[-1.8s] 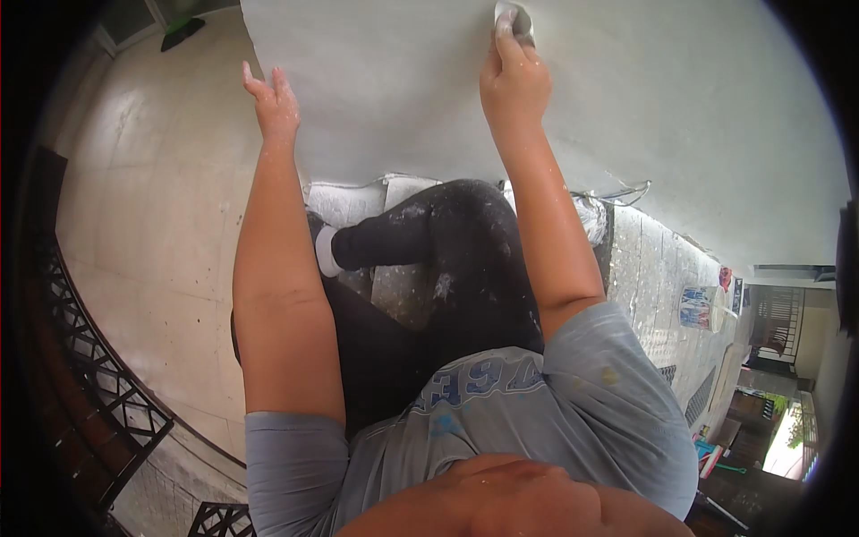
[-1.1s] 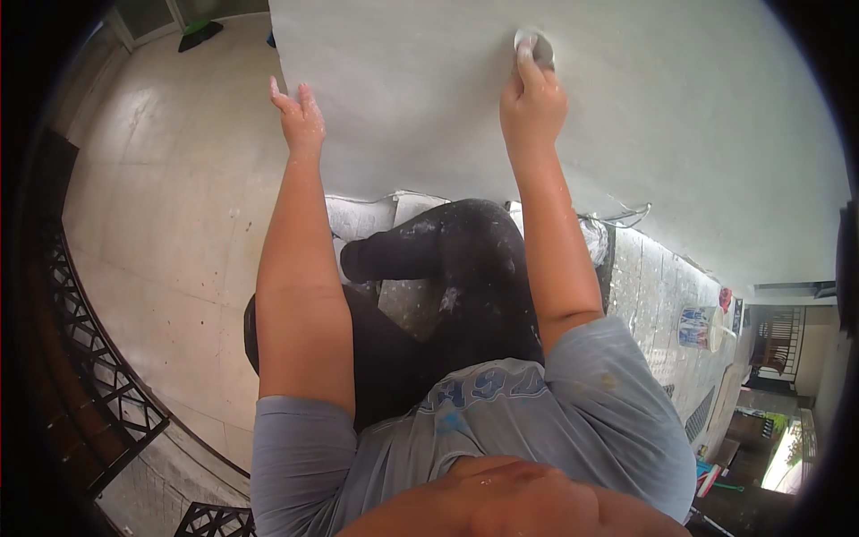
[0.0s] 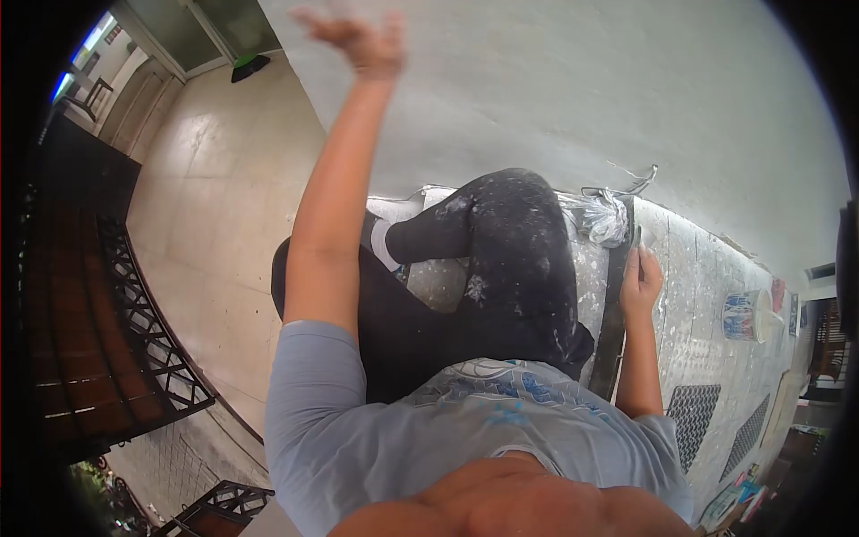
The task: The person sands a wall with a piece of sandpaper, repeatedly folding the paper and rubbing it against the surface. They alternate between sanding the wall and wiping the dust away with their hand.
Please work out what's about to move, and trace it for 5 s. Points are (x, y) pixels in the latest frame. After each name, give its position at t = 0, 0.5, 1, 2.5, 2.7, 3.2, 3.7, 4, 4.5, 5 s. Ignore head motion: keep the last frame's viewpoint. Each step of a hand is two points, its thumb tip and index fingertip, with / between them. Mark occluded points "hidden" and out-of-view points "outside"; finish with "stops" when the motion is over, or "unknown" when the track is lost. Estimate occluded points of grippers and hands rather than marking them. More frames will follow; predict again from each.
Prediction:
folded piece of sandpaper: (639, 250) (558, 188) (493, 124) (462, 115) (464, 115) (472, 99) (506, 130) (469, 85) (478, 88) (477, 90)
left hand: (419, 34)/(367, 7) (475, 161)/(503, 136) (479, 137)/(501, 102) (462, 117)/(450, 134) (461, 117)/(452, 133) (471, 102)/(483, 114) (504, 133)/(512, 151) (468, 97)/(482, 110) (481, 99)/(500, 114) (475, 96)/(496, 112)
right hand: (631, 252)/(630, 245) (559, 185)/(552, 175) (513, 107)/(492, 96) (488, 141)/(491, 157) (489, 142)/(493, 156) (433, 227)/(435, 154) (455, 261)/(414, 192) (448, 218)/(435, 173) (484, 180)/(477, 163) (479, 165)/(477, 170)

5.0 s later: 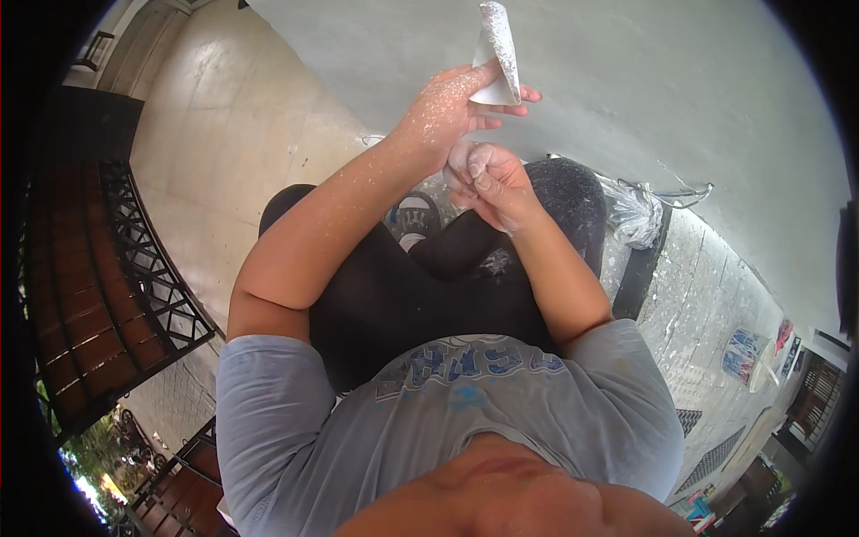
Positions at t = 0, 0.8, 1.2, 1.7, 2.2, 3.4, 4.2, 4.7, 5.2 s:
folded piece of sandpaper: (498, 54) (507, 67) (506, 67) (509, 72) (509, 74) (539, 100) (479, 124) (457, 155) (459, 161)
left hand: (493, 63)/(524, 90) (503, 69)/(524, 94) (502, 68)/(522, 94) (502, 72)/(522, 97) (503, 78)/(517, 102) (527, 118)/(512, 120) (470, 185)/(468, 175) (493, 295)/(487, 309) (507, 319)/(504, 322)
right hand: (482, 176)/(480, 180) (480, 170)/(468, 182) (476, 172)/(471, 184) (473, 173)/(470, 185) (474, 179)/(472, 181) (512, 142)/(539, 98) (484, 126)/(474, 124) (458, 137)/(448, 139) (455, 143)/(449, 138)

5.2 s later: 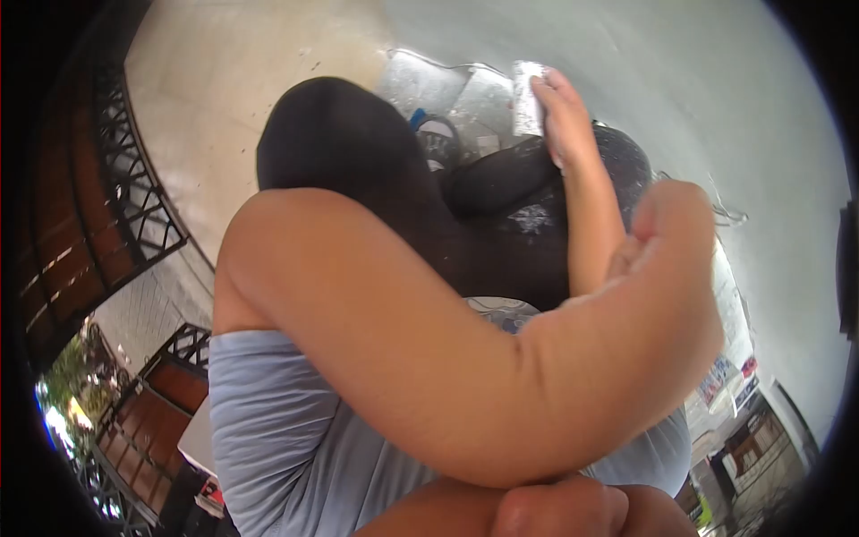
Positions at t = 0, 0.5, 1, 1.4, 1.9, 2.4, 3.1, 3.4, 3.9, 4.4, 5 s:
folded piece of sandpaper: (528, 98) (710, 124) hidden (827, 178) hidden hidden hidden hidden hidden hidden (799, 179)
left hand: (600, 311)/(603, 318) outside outside outside outside outside outside stops
right hand: (531, 78)/(520, 70) (709, 130)/(730, 121) unknown

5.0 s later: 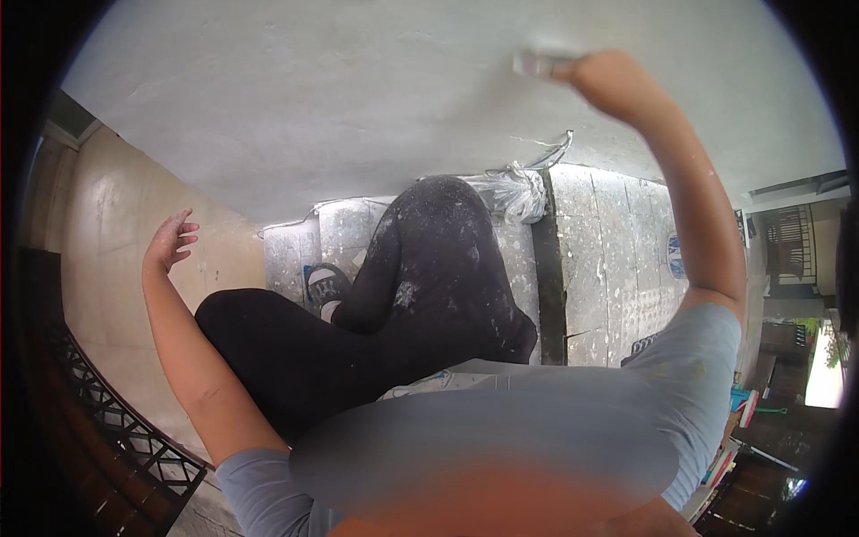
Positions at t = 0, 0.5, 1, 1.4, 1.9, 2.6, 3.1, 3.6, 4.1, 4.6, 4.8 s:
folded piece of sandpaper: (540, 64) (693, 9) (564, 110) (469, 197) (469, 198) (465, 201) (462, 202) (426, 168) (388, 112) (393, 103) (385, 120)
left hand: (184, 212)/(191, 212) (187, 212)/(192, 212) (186, 209)/(193, 211) (188, 211)/(193, 213) (191, 215)/(196, 215) (157, 155)/(114, 179) (372, 156)/(405, 133) (267, 93)/(256, 57) (231, 116)/(209, 92) (234, 128)/(207, 110) (233, 130)/(207, 112)
right hand: (581, 47)/(569, 38) (608, 28)/(610, 24) (607, 28)/(605, 13) (460, 227)/(457, 198) (461, 221)/(460, 200) (458, 215)/(460, 207) (454, 215)/(457, 208) (418, 184)/(418, 159) (376, 133)/(380, 102) (371, 127)/(374, 101) (370, 139)/(373, 119)

